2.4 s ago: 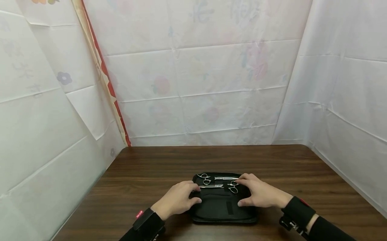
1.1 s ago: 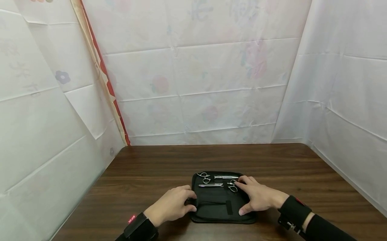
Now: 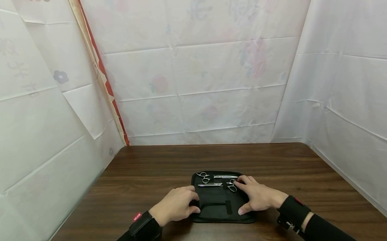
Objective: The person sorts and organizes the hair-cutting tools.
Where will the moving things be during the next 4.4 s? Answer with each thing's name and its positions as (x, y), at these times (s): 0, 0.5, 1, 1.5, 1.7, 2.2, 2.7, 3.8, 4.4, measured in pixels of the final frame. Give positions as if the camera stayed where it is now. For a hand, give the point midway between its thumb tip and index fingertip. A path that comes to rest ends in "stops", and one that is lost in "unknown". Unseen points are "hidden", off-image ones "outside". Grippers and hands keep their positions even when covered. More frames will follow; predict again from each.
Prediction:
black tail comb: (203, 204) (205, 205) (207, 205) (209, 205) (210, 205) (211, 205) (214, 206) stops
left hand: (195, 209) (198, 210) (200, 210) (202, 212) (203, 211) (204, 211) (209, 211) (201, 211) (205, 211)

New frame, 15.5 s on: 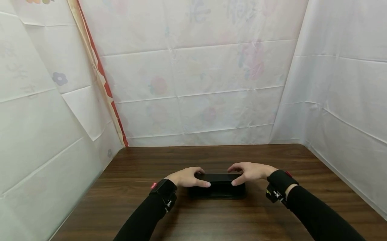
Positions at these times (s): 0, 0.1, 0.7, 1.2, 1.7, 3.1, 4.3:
right hand: (225, 177) (225, 179) (225, 181) (223, 180) (223, 181) (237, 175) (241, 177)

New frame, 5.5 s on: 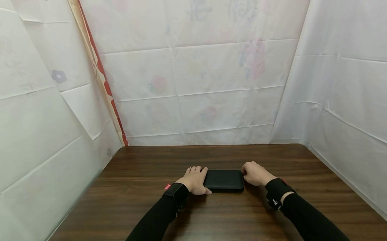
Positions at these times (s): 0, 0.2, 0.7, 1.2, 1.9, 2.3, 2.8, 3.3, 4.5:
right hand: (240, 178) (241, 178) (243, 179) (242, 181) (243, 184) (244, 185) (245, 186) (244, 187) (243, 190)

